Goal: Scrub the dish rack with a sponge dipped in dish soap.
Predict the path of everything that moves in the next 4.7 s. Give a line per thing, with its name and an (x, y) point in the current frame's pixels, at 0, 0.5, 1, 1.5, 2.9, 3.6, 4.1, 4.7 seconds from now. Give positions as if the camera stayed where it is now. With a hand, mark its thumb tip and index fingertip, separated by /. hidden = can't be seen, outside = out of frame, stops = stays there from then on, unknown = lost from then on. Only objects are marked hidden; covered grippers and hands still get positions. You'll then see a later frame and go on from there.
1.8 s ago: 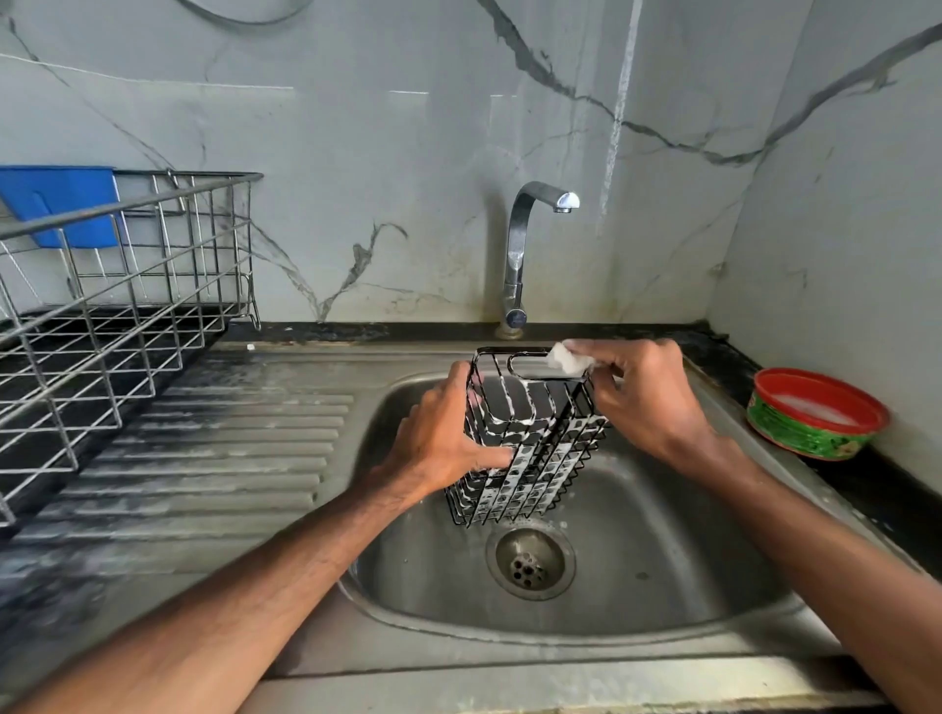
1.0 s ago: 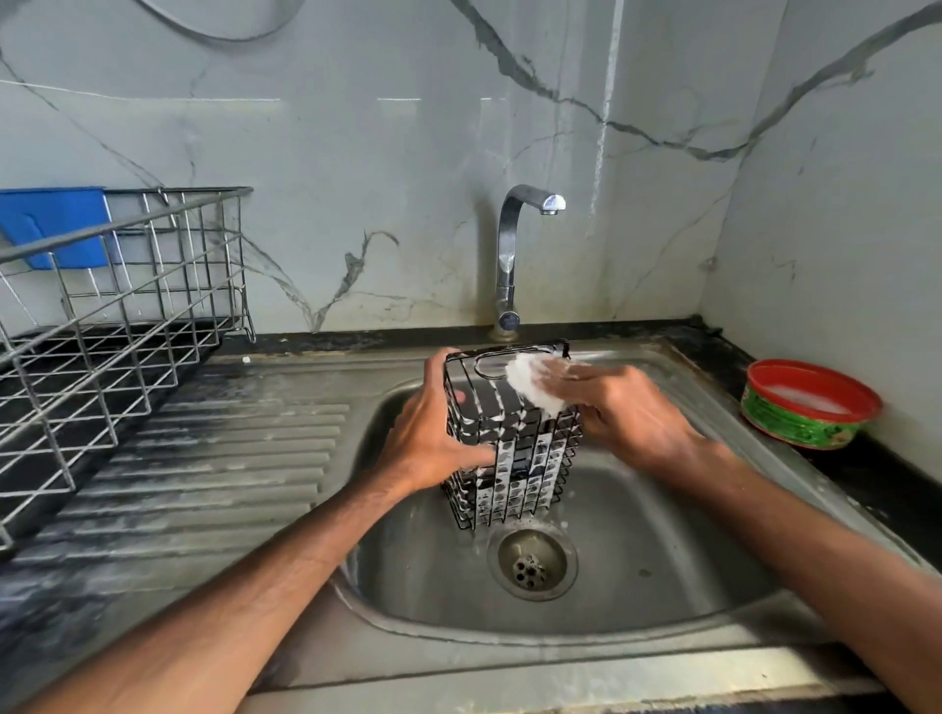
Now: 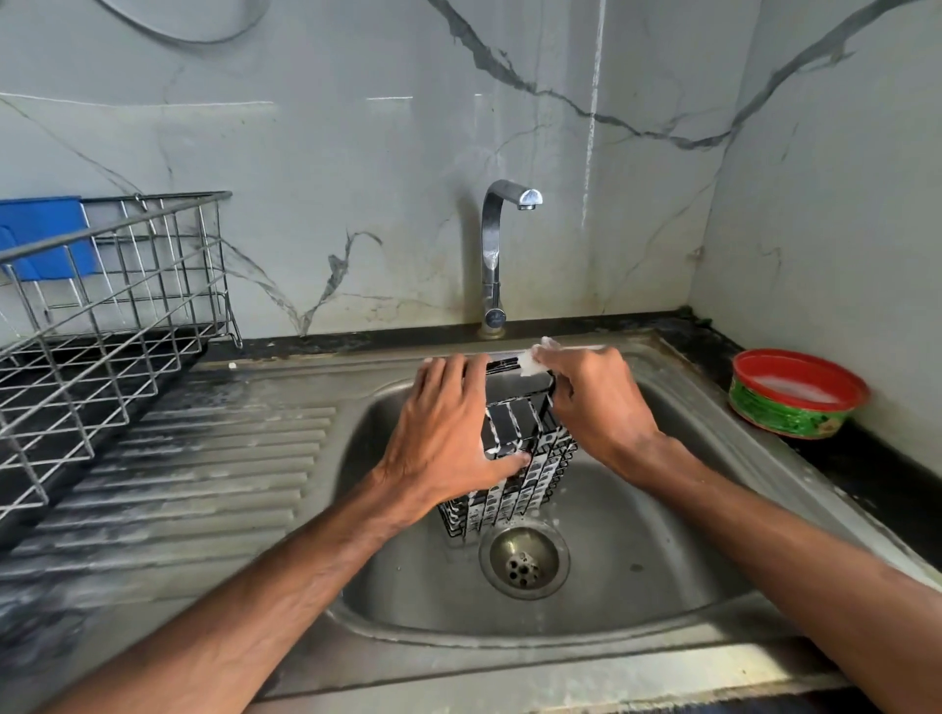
black wire basket: (505, 449) (493, 438) (528, 439) (541, 445) (526, 461) stops
small white sponge: (536, 359) (536, 382) (550, 372) (548, 370) (531, 385) (561, 390) (503, 386) (473, 395)
left hand: (533, 458)/(478, 359) (487, 442)/(433, 361) (504, 434)/(426, 386) (509, 446)/(453, 356) (506, 468)/(474, 399) (481, 464)/(462, 397) (489, 468)/(472, 389) (483, 467)/(466, 381)
right hand: (579, 376)/(540, 358) (577, 388)/(538, 369) (572, 386)/(557, 368) (564, 385)/(553, 377) (539, 382)/(532, 384) (593, 404)/(566, 397) (550, 399)/(513, 396) (505, 415)/(471, 400)

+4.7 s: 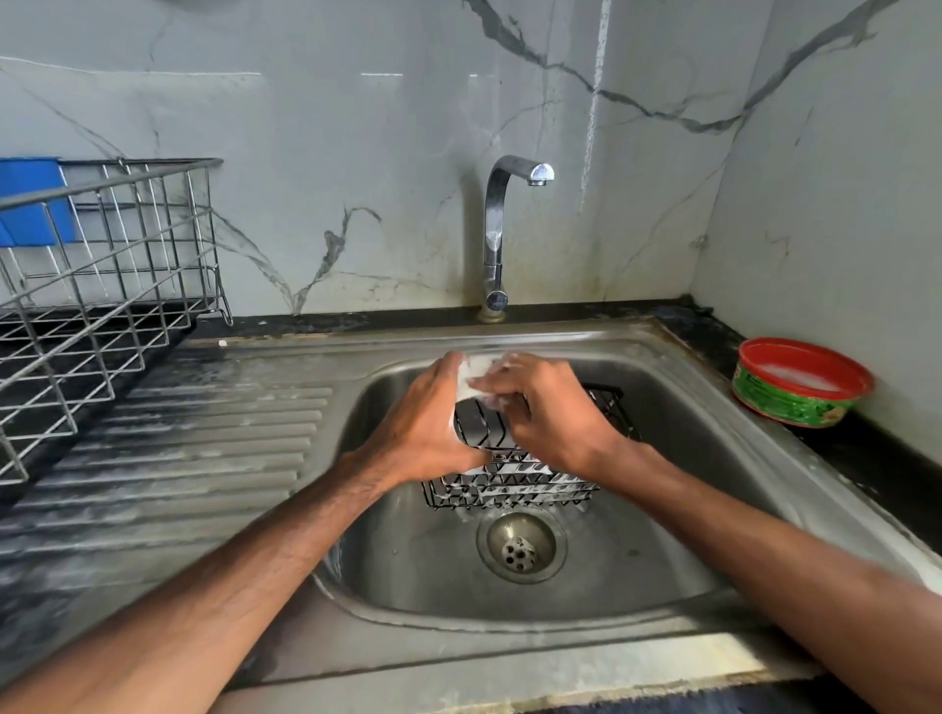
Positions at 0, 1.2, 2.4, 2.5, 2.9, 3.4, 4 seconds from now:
black wire basket: (527, 449) (505, 439) (508, 465) (508, 463) (500, 460) (507, 461) (490, 458)
small white sponge: (477, 377) (517, 436) (574, 372) (542, 385) (531, 407) (593, 380) (497, 434)
left hand: (485, 451)/(469, 363) (471, 448)/(451, 368) (486, 492)/(473, 386) (486, 492)/(478, 386) (492, 478)/(474, 379) (491, 479)/(477, 378) (481, 479)/(465, 380)
right hand: (509, 398)/(475, 382) (539, 431)/(528, 437) (596, 377)/(576, 376) (568, 391)/(547, 395) (566, 420)/(513, 400) (616, 395)/(605, 394) (552, 450)/(484, 435)

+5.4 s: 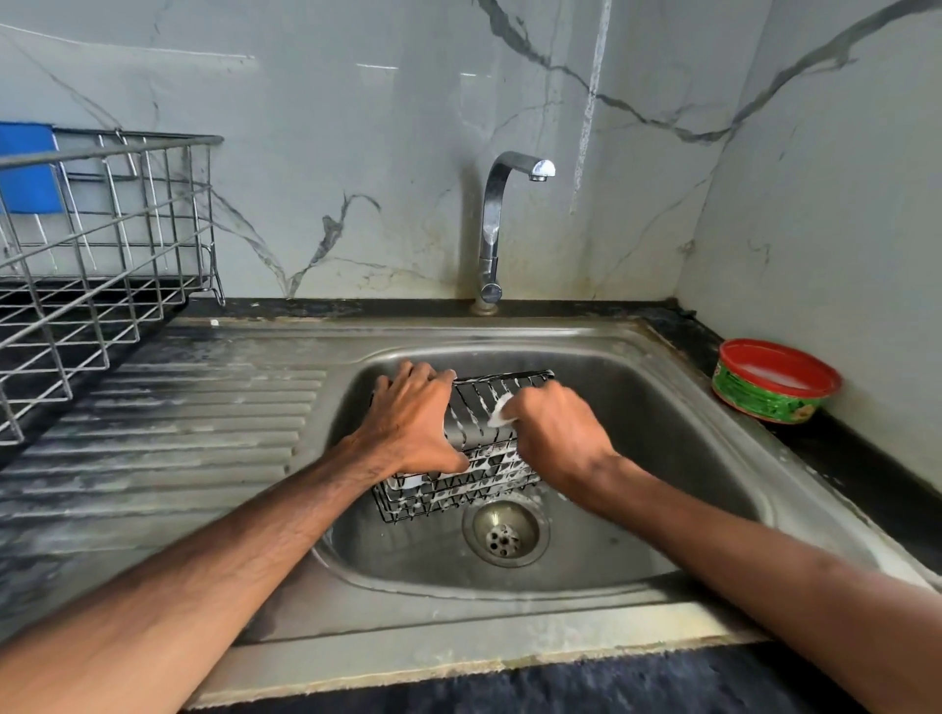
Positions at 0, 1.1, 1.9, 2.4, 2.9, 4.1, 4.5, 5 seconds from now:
black wire basket: (467, 445) (473, 446) (486, 443) (488, 440) (496, 424) (498, 407) (488, 407) (519, 414)
small white sponge: (502, 409) (548, 391) (570, 385) (583, 397) (585, 384) (564, 328) (496, 352) (574, 342)
left hand: (457, 463)/(447, 370) (461, 467)/(457, 371) (468, 469)/(468, 365) (457, 474)/(461, 376) (470, 472)/(451, 376) (501, 435)/(448, 360) (502, 439)/(446, 360) (509, 453)/(478, 361)
right hand: (534, 421)/(506, 410) (554, 400)/(543, 395) (582, 401)/(571, 394) (591, 408)/(586, 391) (589, 399)/(586, 393) (596, 346)/(570, 327) (532, 382)/(488, 359) (606, 341)/(581, 336)

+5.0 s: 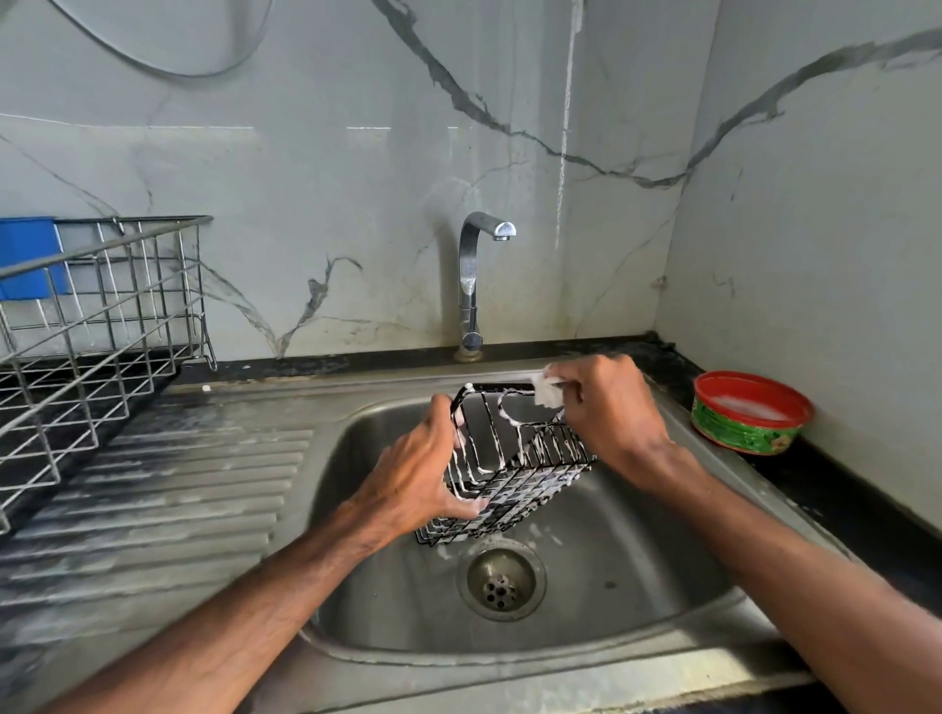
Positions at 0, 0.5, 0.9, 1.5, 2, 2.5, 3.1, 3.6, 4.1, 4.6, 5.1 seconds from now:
black wire basket: (500, 462) (509, 459) (513, 484) (511, 522) (520, 478) (523, 468) (513, 505) (533, 520) (532, 508) (536, 518) (546, 523)
small white sponge: (548, 389) (527, 396) (514, 424) (494, 469) (551, 433) (519, 431) (535, 400) (513, 402) (537, 414) (553, 422) (507, 443)
left hand: (494, 503)/(457, 413) (468, 509)/(445, 397) (465, 528)/(438, 420) (465, 483)/(475, 523) (476, 495)/(462, 468) (483, 488)/(462, 439) (466, 456)/(466, 458) (488, 465)/(490, 470) (478, 462)/(484, 464) (483, 466)/(489, 472) (493, 468)/(502, 469)
right hand: (577, 386)/(554, 382) (544, 392)/(527, 394) (531, 428)/(507, 435) (512, 480)/(486, 488) (563, 436)/(545, 426) (546, 444)/(526, 434) (541, 413)/(535, 418) (508, 410)/(517, 399) (534, 422)/(551, 414) (546, 433)/(569, 419) (513, 451)/(520, 440)

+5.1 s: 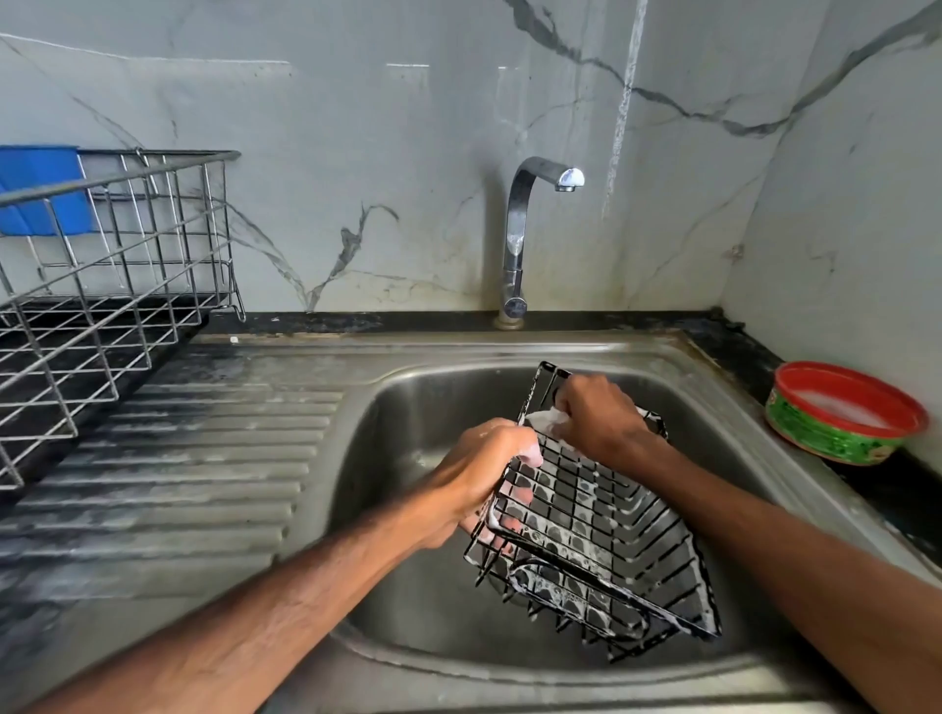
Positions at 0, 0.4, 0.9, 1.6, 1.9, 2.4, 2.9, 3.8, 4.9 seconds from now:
black wire basket: (592, 521) (589, 516) (581, 510) (549, 483) (553, 474) (548, 465) (534, 492) (516, 495) (522, 504)
small white sponge: (548, 423) (554, 415) (556, 417) (588, 401) (599, 380) (603, 360) (573, 369) (561, 389) (540, 400)
left hand: (537, 455)/(544, 454) (539, 449)/(538, 452) (532, 449)/(530, 453) (531, 438)/(502, 389) (533, 435)/(503, 383) (522, 467)/(483, 413) (493, 465)/(473, 443) (485, 415)/(466, 429) (504, 435)/(444, 406)
right hand: (553, 431)/(563, 421) (561, 419)/(573, 402) (545, 420)/(562, 407) (593, 410)/(611, 394) (599, 385)/(618, 384) (607, 365)/(618, 370) (578, 372)/(588, 371) (568, 400)/(573, 383) (569, 405)/(542, 394)

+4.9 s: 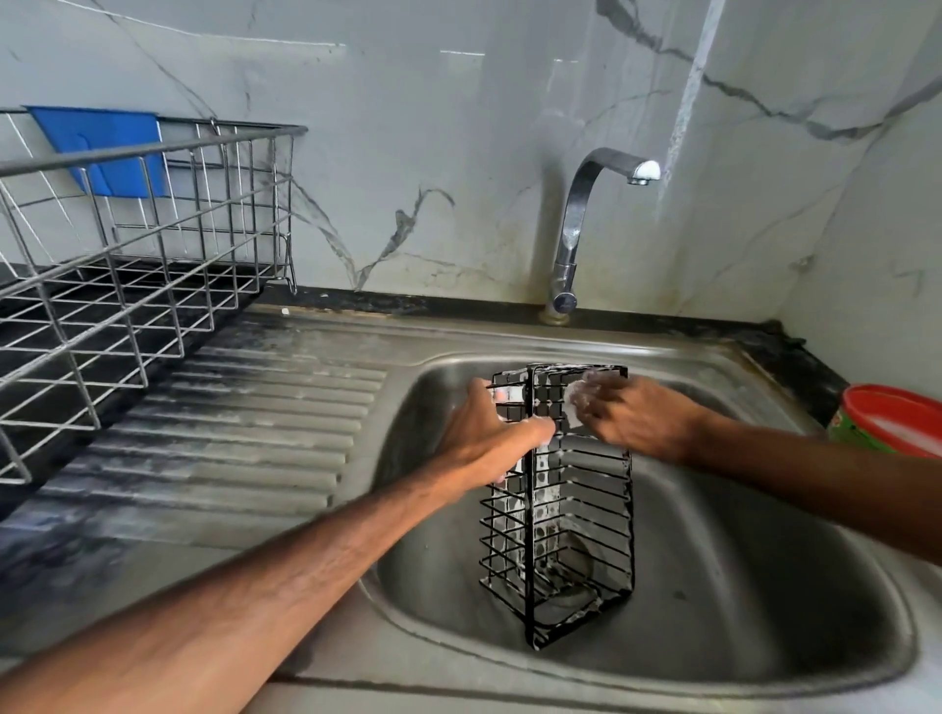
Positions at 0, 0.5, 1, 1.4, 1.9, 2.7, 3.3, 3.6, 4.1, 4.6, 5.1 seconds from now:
small white sponge: (583, 399) (585, 420) (587, 460) (580, 437) (575, 466) (606, 566) (607, 447) (603, 452) (602, 470) (605, 465) (594, 385)
right hand: (613, 407)/(586, 393) (599, 433)/(565, 420) (600, 476)/(573, 464) (596, 442)/(571, 430) (600, 472)/(583, 467) (609, 548)/(589, 563) (613, 457)/(594, 437) (600, 450)/(588, 451) (607, 483)/(605, 458) (614, 475)/(593, 453) (619, 405)/(582, 388)

